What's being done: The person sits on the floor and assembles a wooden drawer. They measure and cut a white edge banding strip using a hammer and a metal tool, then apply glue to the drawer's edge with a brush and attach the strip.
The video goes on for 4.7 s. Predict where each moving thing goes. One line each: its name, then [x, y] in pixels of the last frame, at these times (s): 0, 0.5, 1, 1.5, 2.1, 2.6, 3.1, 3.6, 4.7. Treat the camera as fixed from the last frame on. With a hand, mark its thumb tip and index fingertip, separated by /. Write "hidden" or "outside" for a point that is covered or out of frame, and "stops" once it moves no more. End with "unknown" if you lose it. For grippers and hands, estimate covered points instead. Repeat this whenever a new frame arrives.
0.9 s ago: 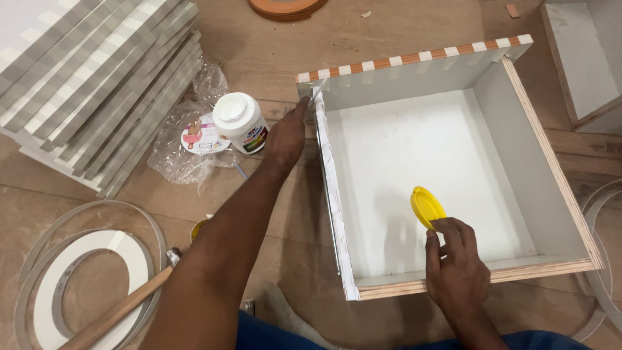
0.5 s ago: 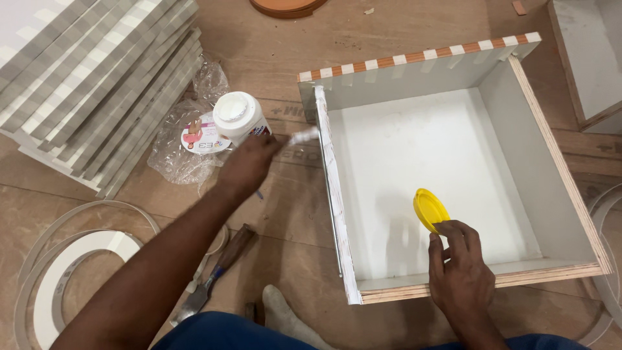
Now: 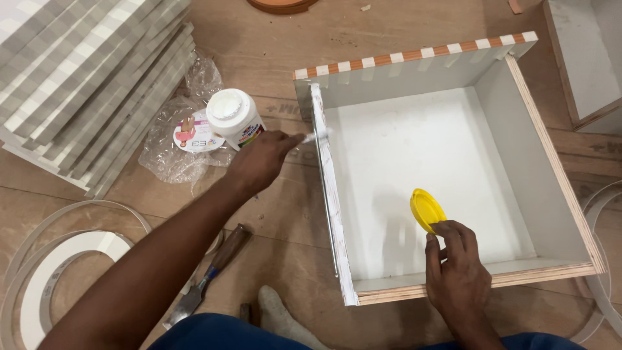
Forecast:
yellow plastic lid: [428, 210] [424, 212] [428, 213] [430, 215] [427, 215] [426, 212] [420, 206] [196, 99] [248, 133]
small flat glue spreader: [313, 137] [320, 120] [338, 193] [341, 125] [330, 265] [220, 120] [225, 126] stops
white wooden drawer: [438, 173] [438, 173] [438, 173] [438, 173] [438, 173] [438, 173] [438, 173] [438, 173] [419, 165]
left hand: [285, 142]/[300, 131] [294, 132]/[311, 118] [308, 197]/[328, 189] [319, 137]/[317, 131] [307, 272]/[323, 267] [215, 127]/[201, 112] [192, 117]/[176, 112] [278, 268]/[259, 249] [349, 279]/[332, 238]
right hand: [429, 242]/[435, 228] [430, 242]/[435, 228] [432, 242]/[438, 228] [433, 242]/[438, 229] [431, 240]/[437, 228] [431, 239]/[437, 226] [430, 229]/[435, 213] [232, 117]/[227, 102] [382, 277]/[390, 258]

